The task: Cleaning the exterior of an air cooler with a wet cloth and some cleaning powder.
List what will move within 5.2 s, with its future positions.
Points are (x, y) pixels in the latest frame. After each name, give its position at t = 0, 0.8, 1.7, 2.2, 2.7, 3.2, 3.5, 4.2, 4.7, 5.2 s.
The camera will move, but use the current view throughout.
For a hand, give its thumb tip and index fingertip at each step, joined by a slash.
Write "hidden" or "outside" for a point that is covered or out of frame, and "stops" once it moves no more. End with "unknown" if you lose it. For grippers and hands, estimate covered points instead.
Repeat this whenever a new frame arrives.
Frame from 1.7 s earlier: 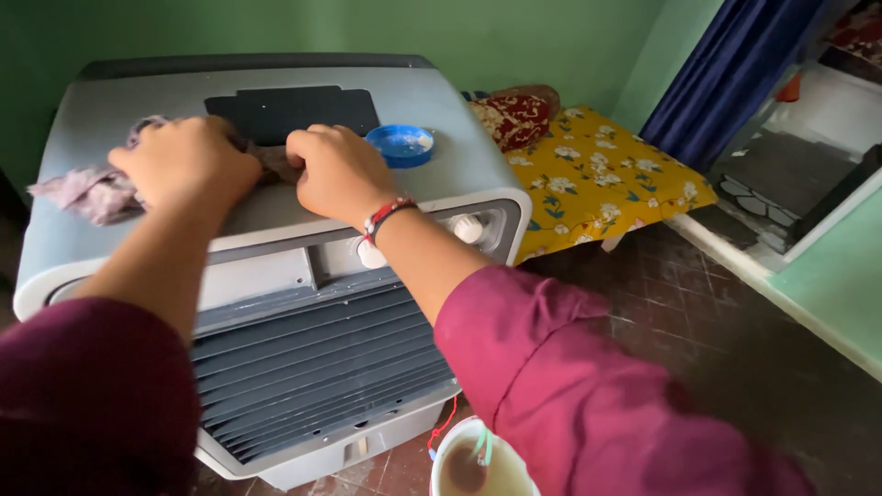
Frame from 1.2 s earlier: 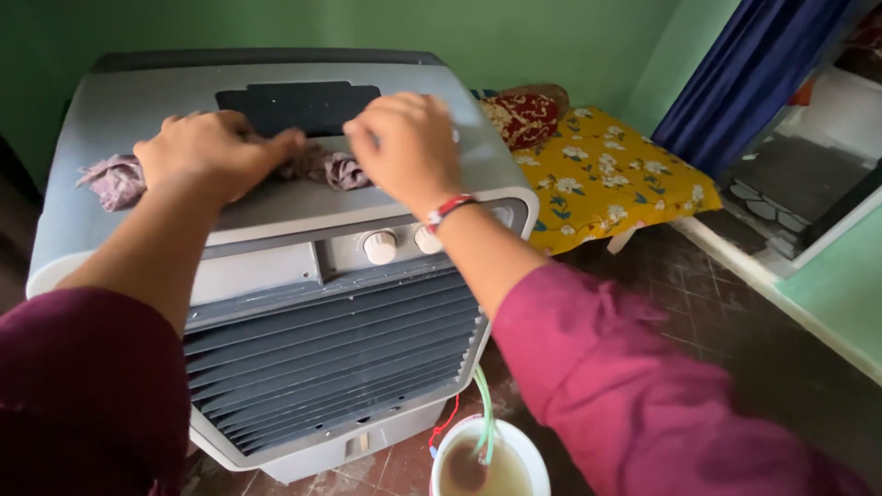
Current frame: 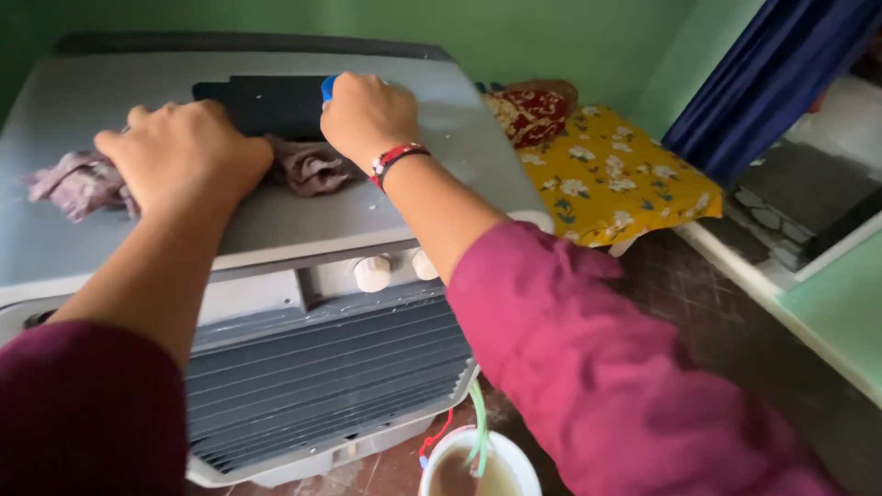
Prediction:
mauve cleaning cloth: (276, 163) (251, 143) (284, 152) (304, 150) (289, 156) (296, 155) (302, 164) (312, 183) (350, 177) (346, 183)
blue lid of cleaning powder: (331, 90) (386, 86) stops
left hand: (263, 152)/(208, 139) (233, 126)/(218, 115) (275, 147)/(232, 142) (279, 134)/(263, 122) (270, 144)/(260, 126) (270, 140)/(257, 127) (265, 137)/(253, 123) (308, 138)/(262, 133) (326, 152)/(304, 134) (338, 122)/(310, 120)
right hand: (331, 104)/(344, 116) (261, 167)/(281, 176) (364, 163)/(364, 177) (332, 156)/(345, 153) (314, 155)/(323, 179) (316, 173)/(327, 185) (361, 187)/(369, 187) (347, 186)/(359, 185) (420, 179)/(415, 175) (401, 201)/(402, 198)

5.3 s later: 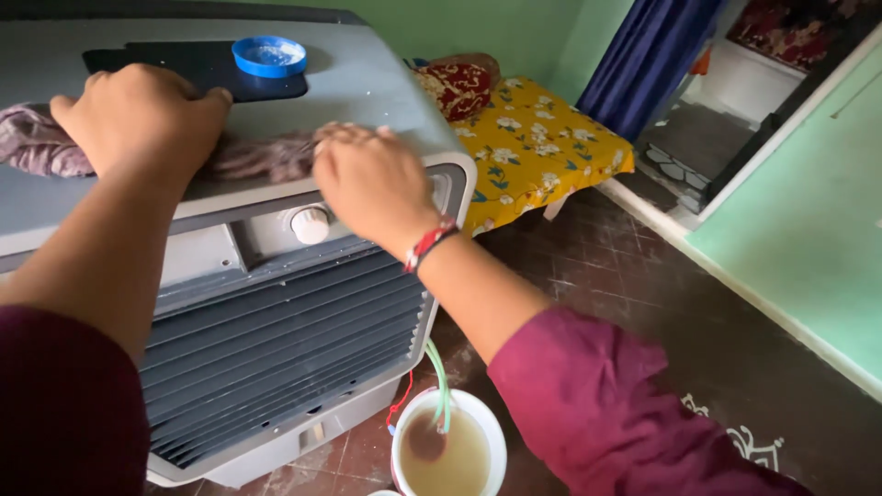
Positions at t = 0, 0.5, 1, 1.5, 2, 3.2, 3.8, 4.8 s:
mauve cleaning cloth: (234, 157) (208, 168) (233, 161) (256, 155) (295, 154) (323, 151) (313, 161) (323, 148)
left hand: (220, 101)/(188, 103) (212, 109)/(167, 116) (229, 104)/(193, 111) (250, 121)/(213, 117) (278, 140)/(229, 140) (291, 138)/(248, 146) (276, 139)/(264, 121) (315, 139)/(267, 130)
right hand: (324, 145)/(326, 148) (238, 162)/(248, 176) (271, 159)/(284, 171) (301, 132)/(314, 155) (354, 131)/(361, 154) (401, 125)/(408, 122) (385, 164)/(381, 176) (398, 133)/(395, 144)

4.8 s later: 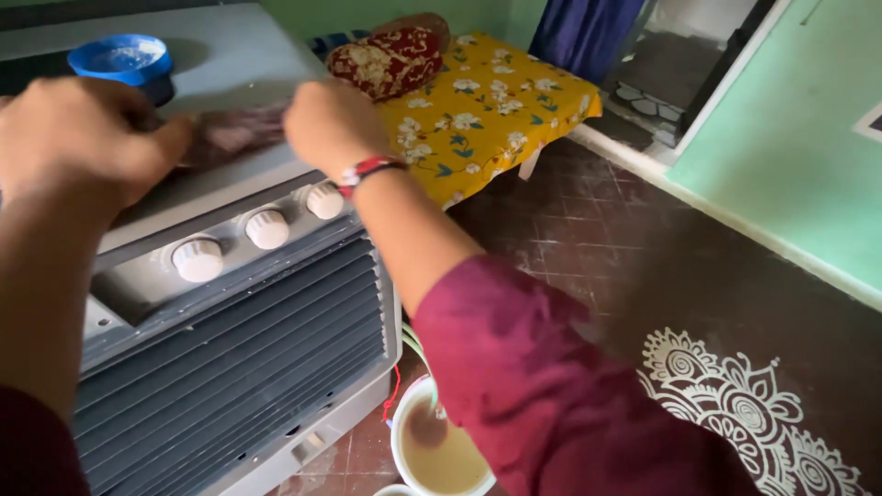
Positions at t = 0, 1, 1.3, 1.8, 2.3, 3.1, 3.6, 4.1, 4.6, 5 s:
mauve cleaning cloth: (214, 138) (115, 170) (170, 143) (157, 160) (70, 200) (120, 195) (165, 161) (153, 165) (191, 161) (214, 155)
left hand: (197, 129)/(139, 127) (120, 114)/(100, 131) (130, 147)/(105, 121) (90, 149)/(95, 149) (70, 128)/(77, 108) (110, 127)/(94, 112) (146, 128)/(110, 135) (128, 130)/(96, 131) (170, 129)/(123, 135) (186, 125)/(127, 127)
right hand: (300, 106)/(304, 119) (130, 170)/(157, 183) (233, 101)/(259, 84) (243, 113)/(248, 125) (115, 190)/(126, 187) (133, 173)/(139, 160) (213, 166)/(214, 144) (186, 158)/(190, 110) (231, 152)/(233, 116) (279, 132)/(265, 113)

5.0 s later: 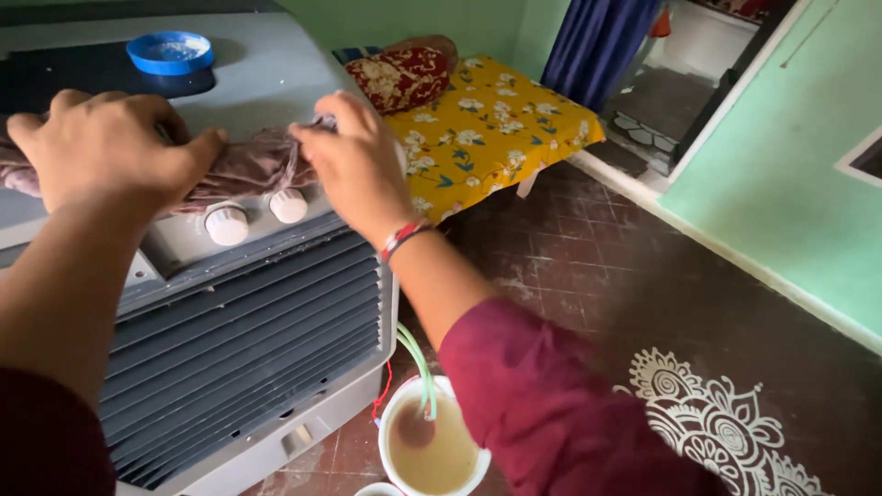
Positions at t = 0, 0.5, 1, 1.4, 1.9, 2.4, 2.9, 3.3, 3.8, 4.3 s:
mauve cleaning cloth: (237, 165) (221, 164) (225, 156) (225, 145) (188, 165) (171, 167) (110, 179) (111, 197) (79, 205) (46, 197)
left hand: (212, 137)/(158, 137) (159, 134)/(142, 124) (186, 114)/(136, 106) (209, 161)/(174, 107) (155, 155)/(127, 156) (126, 157)/(121, 175) (88, 170)/(46, 163) (61, 182)/(41, 163) (22, 193)/(4, 170) outside
right hand: (299, 146)/(288, 129) (318, 143)/(304, 123) (271, 120)/(277, 117) (250, 145)/(250, 125) (211, 142)/(221, 127) (176, 140)/(211, 140) (140, 156)/(159, 148) (93, 166)/(103, 163) (108, 169)/(124, 169) (110, 154)/(126, 156)

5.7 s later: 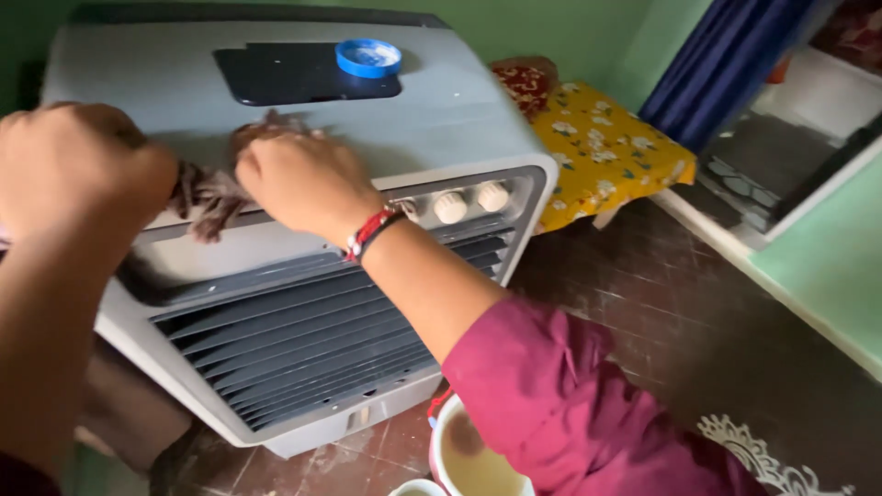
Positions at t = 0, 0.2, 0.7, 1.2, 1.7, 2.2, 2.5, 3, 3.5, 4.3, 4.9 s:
mauve cleaning cloth: (204, 193) (194, 189) (175, 205) (172, 233) (168, 220) (159, 220) (132, 234) (152, 228) (156, 227) (148, 196) (123, 215)
left hand: (149, 151)/(138, 152) (135, 165)/(128, 150) (84, 196)/(87, 179) (75, 194)/(84, 175) (62, 164)/(68, 176) (76, 153)/(47, 153) (78, 153)/(25, 136) (101, 155)/(82, 136) (93, 149)/(57, 159) (65, 149)/(37, 156) (51, 151)/(0, 167)
right hand: (246, 158)/(250, 164) (219, 166)/(212, 145) (197, 166)/(191, 154) (205, 183)/(212, 173) (219, 179)/(229, 164) (198, 178)/(194, 151) (159, 202)/(149, 166) (172, 184)/(158, 149) (211, 197)/(212, 191) (190, 129)/(209, 103) (191, 161)/(191, 147)

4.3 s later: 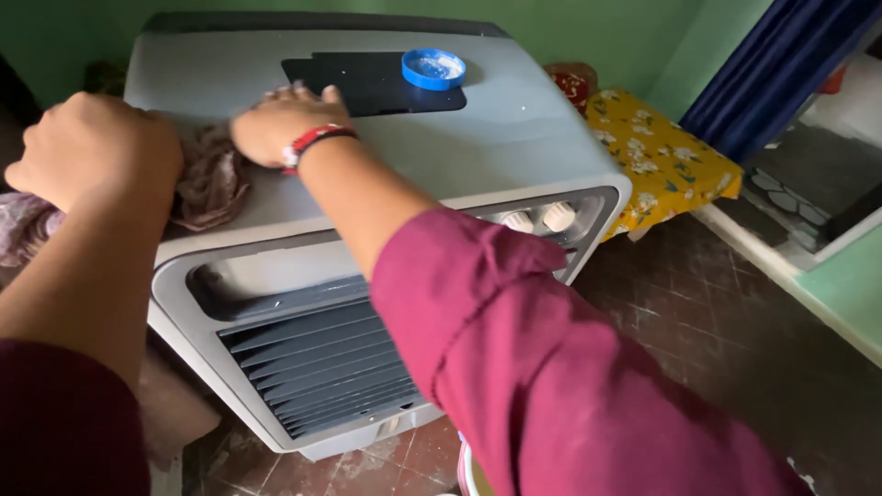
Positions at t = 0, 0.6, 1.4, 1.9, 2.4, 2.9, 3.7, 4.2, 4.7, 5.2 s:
mauve cleaning cloth: (207, 176) (185, 194) (192, 193) (197, 189) (190, 184) (207, 183) (216, 181) (224, 185) stops
left hand: (138, 129)/(113, 136) (125, 131)/(83, 144) (148, 126)/(117, 125) (182, 129)/(119, 131) (159, 119)/(140, 115) (158, 123)/(140, 124) (148, 130)/(129, 129) (153, 130)/(136, 135) (150, 118)/(136, 124) (145, 121)/(130, 128)
right hand: (247, 113)/(265, 89) (246, 144)/(246, 131) (220, 168)/(208, 141) (213, 173)/(203, 163) (220, 169)/(218, 173) (226, 160)/(207, 165) (256, 148)/(240, 146) (260, 134)/(260, 134) (269, 125)/(260, 128) (251, 115)/(288, 137)

